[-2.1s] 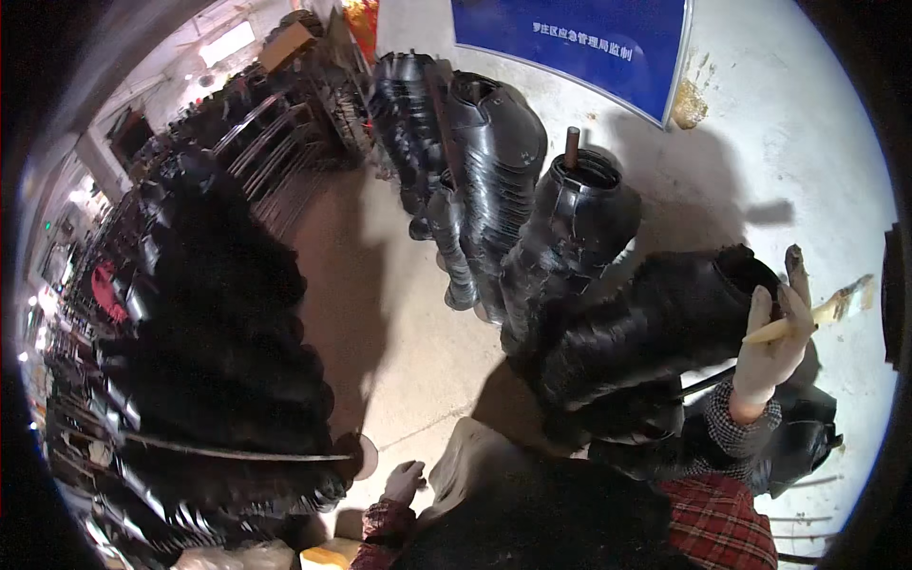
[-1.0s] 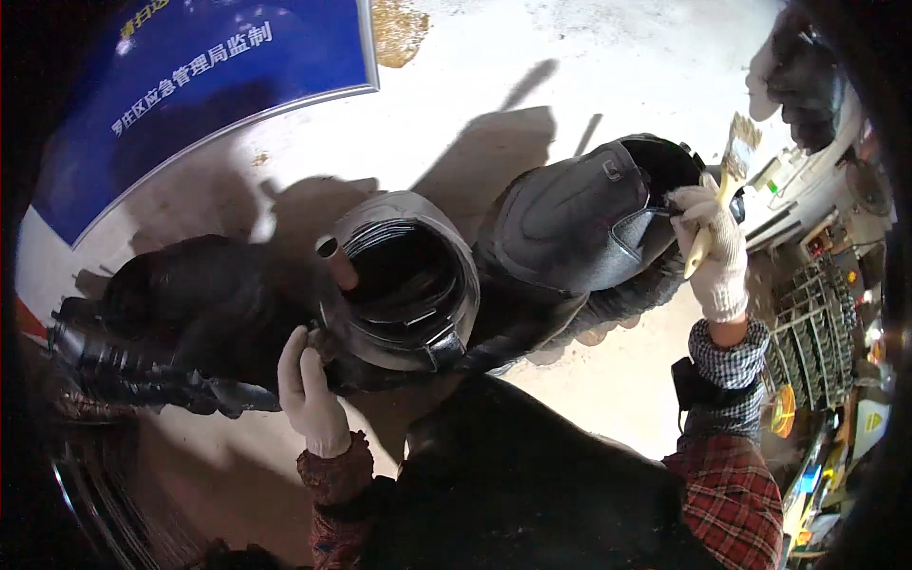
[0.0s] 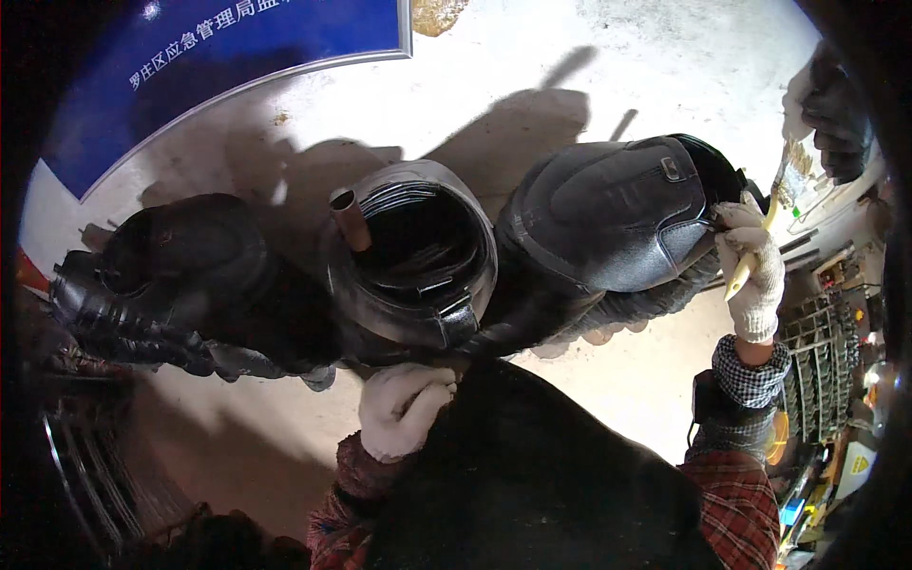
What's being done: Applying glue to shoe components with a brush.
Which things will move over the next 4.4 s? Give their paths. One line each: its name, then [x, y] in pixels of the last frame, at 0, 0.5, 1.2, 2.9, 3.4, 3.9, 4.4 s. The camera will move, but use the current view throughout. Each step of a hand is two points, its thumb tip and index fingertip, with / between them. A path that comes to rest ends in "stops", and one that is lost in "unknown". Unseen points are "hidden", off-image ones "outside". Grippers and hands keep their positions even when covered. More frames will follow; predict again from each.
wooden-handled glue brush: [767, 221] [763, 217] [756, 235] [761, 209] [757, 208] [755, 205] [757, 201]
black leather shoe upper: [413, 256] [420, 235] [397, 254] [403, 248] [383, 247] [378, 243] [395, 234]
left hand: [442, 394]/[445, 380] [477, 338]/[445, 286] [336, 370]/[343, 347] [344, 381]/[343, 359] [317, 385]/[317, 362] [330, 392]/[323, 368] [375, 380]/[368, 349]
right hand: [723, 242]/[730, 237] [712, 246]/[720, 238] [711, 252]/[722, 247] [728, 243]/[733, 239] [710, 238]/[724, 230] [712, 231]/[727, 226] [705, 226]/[727, 220]

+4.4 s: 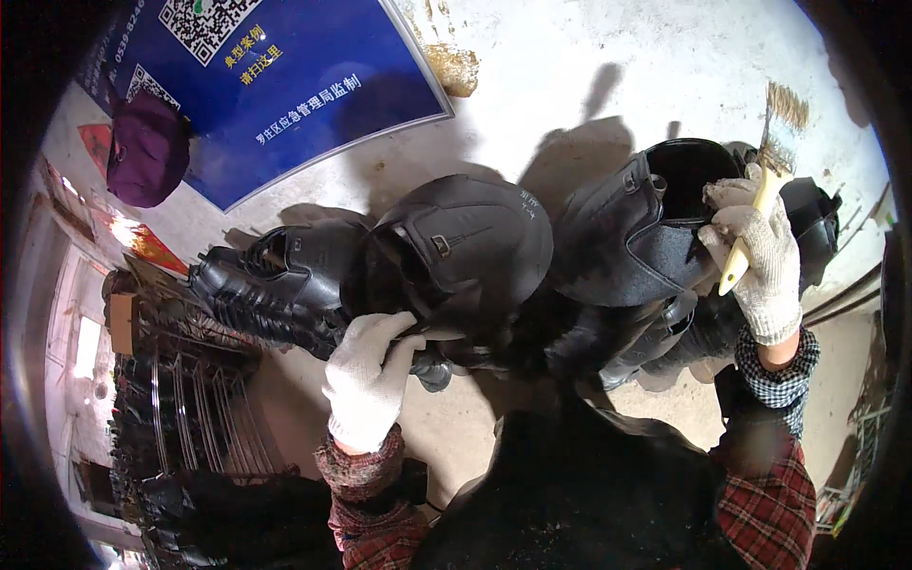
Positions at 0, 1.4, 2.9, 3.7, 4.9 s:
wooden-handled glue brush: [764, 197] [771, 177] [712, 536] outside hidden
black leather shoe upper: [456, 254] [416, 291] hidden hidden hidden
left hand: [412, 344]/[407, 322] [453, 255]/[378, 212] [531, 484]/[520, 464] [752, 441]/[750, 424] [828, 497]/[828, 491]
right hand: [710, 235]/[724, 224] [743, 173]/[746, 157] [706, 538]/[709, 528] outside unknown

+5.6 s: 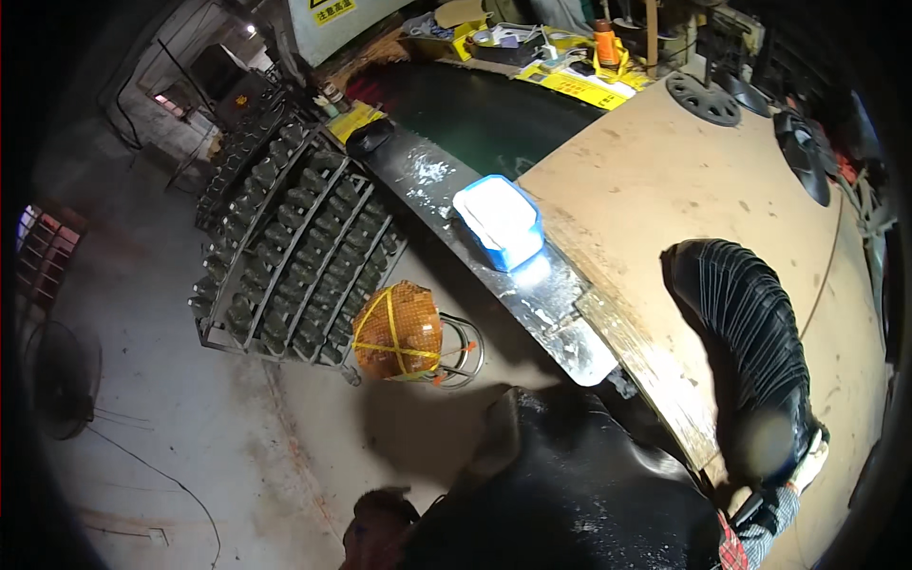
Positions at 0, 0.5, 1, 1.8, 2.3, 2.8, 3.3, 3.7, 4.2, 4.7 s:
wooden-handled glue brush: [817, 442] [781, 369] [730, 319] [689, 242] [677, 341] [548, 193] [430, 147] [424, 201] [408, 239] [486, 212]
curved stack of nested black shoe uppers: [752, 328] [694, 243] [636, 177] [565, 166] [550, 161] stops
black leather shoe upper: hidden hidden hidden [476, 176] [417, 163] [409, 148] [417, 155] [419, 164] [419, 170] [395, 183]
left hand: [433, 459]/[429, 459] [441, 135]/[448, 141] [555, 106]/[564, 126] [450, 162]/[458, 168] [404, 145]/[411, 139] [389, 174]/[396, 171] [409, 169]/[426, 158] [408, 172]/[422, 156] [393, 166]/[406, 151] [380, 194]/[389, 173]
right hand: [816, 434]/[819, 432] [780, 353]/[789, 349] [719, 298]/[729, 315] [668, 225]/[693, 233] [665, 324]/[677, 322] [532, 203]/[562, 205] [415, 154]/[428, 149] [405, 212]/[422, 205] [402, 248]/[414, 242] [482, 204]/[496, 207]

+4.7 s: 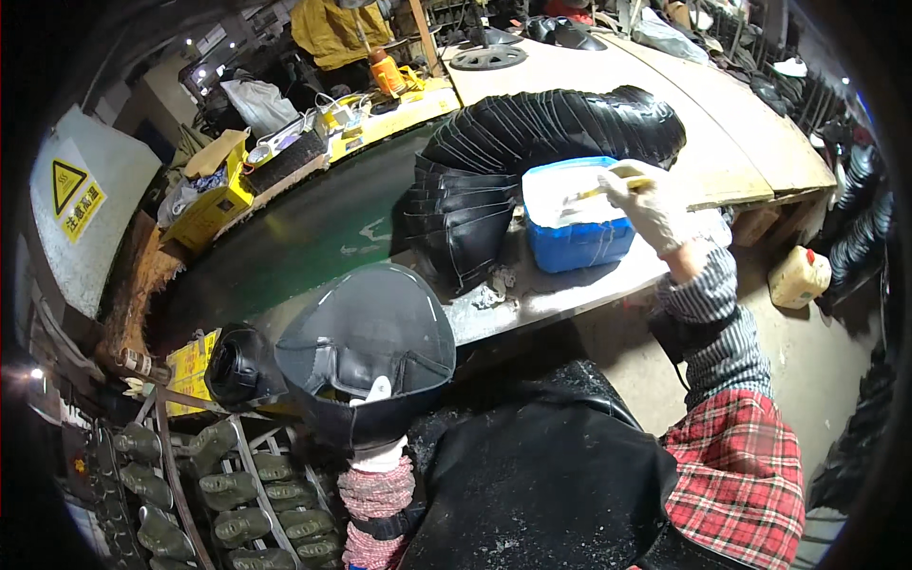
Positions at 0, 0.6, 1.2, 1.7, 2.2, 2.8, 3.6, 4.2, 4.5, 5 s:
wooden-handled glue brush: [606, 190] [386, 288] [319, 436] [493, 303] [486, 342] [462, 379] [616, 162] [529, 242] [391, 288] [389, 382]
black leather shoe upper: [366, 356] [388, 374] [376, 322] [353, 344] [293, 319] [238, 280] stops
green shoe last with white insole: hidden hidden hidden hidden hidden hidden [217, 446] [387, 387] [397, 387] [415, 379]
left hand: [376, 384]/[345, 351] [394, 391]/[395, 381] [368, 378]/[387, 366] [386, 379]/[372, 357] [321, 333]/[308, 314] outside [230, 546]/[239, 494] [369, 427]/[430, 420] [378, 432]/[433, 420] [378, 424]/[422, 399]
right hand: [601, 180]/[605, 176] [420, 295]/[410, 271] [352, 465]/[323, 429] [501, 294]/[493, 287] [513, 358]/[497, 335] [491, 370]/[482, 363] [648, 162]/[637, 151] [578, 223]/[563, 219] [392, 286]/[392, 285] [386, 386]/[388, 379]

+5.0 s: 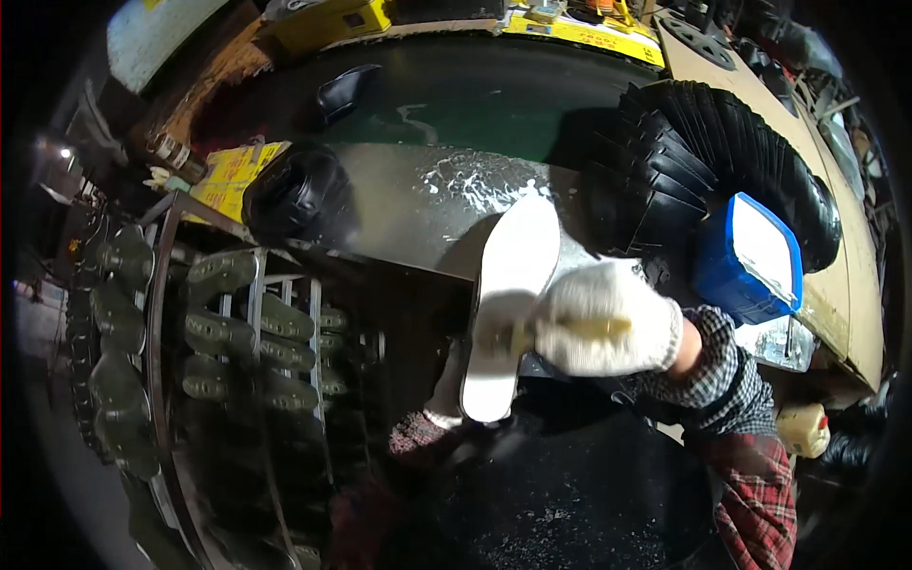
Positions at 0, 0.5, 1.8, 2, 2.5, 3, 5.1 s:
wooden-handled glue brush: [549, 332] [594, 378] [598, 318] [655, 324] [811, 286] [703, 261] [600, 323]
green shoe last with white insole: [510, 306] [508, 306] [319, 83] stops
black leather shoe upper: [296, 194] [296, 194] [289, 188] [290, 162] [568, 265] [472, 283] [380, 78]
left hand: [443, 334]/[508, 332] [450, 325]/[511, 331] [317, 220]/[297, 197] [300, 189]/[278, 168] [532, 286]/[550, 237] [476, 305]/[471, 281] [241, 244]/[217, 223]
right hand: [547, 338]/[545, 325] [625, 406]/[611, 380] [610, 351]/[607, 332] [663, 362]/[663, 343] [818, 299]/[819, 293] [714, 304]/[721, 270] [631, 336]/[626, 316]

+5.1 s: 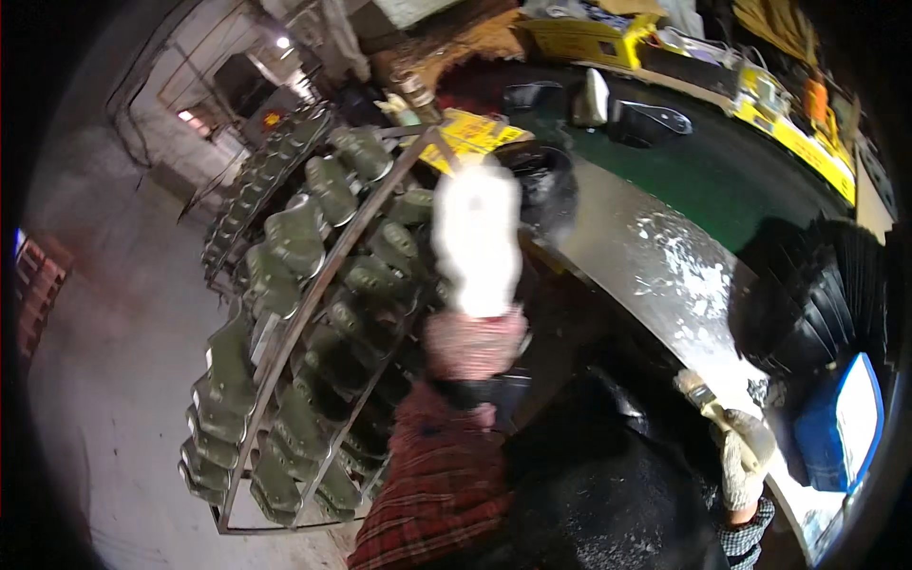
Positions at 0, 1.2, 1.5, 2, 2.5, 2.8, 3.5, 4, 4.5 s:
wooden-handled glue brush: [715, 410] hidden [743, 409] [742, 331] [661, 410] [650, 434] [680, 340] [736, 398] hidden
green shoe last with white insole: [477, 214] [655, 323] [640, 341] [651, 351] [664, 339] [655, 347] [655, 302] [657, 120] [657, 120]
black leather shoe upper: [542, 185] [542, 185] [542, 185] [542, 185] [542, 185] [542, 185] [542, 185] [543, 172] [455, 141]
left hand: [500, 191]/[484, 165] [589, 324]/[630, 354] [589, 345]/[628, 390] [607, 353]/[641, 394] [601, 338]/[644, 370] [599, 337]/[644, 367] [602, 296]/[639, 317] [546, 164]/[526, 134] [516, 194]/[515, 178]

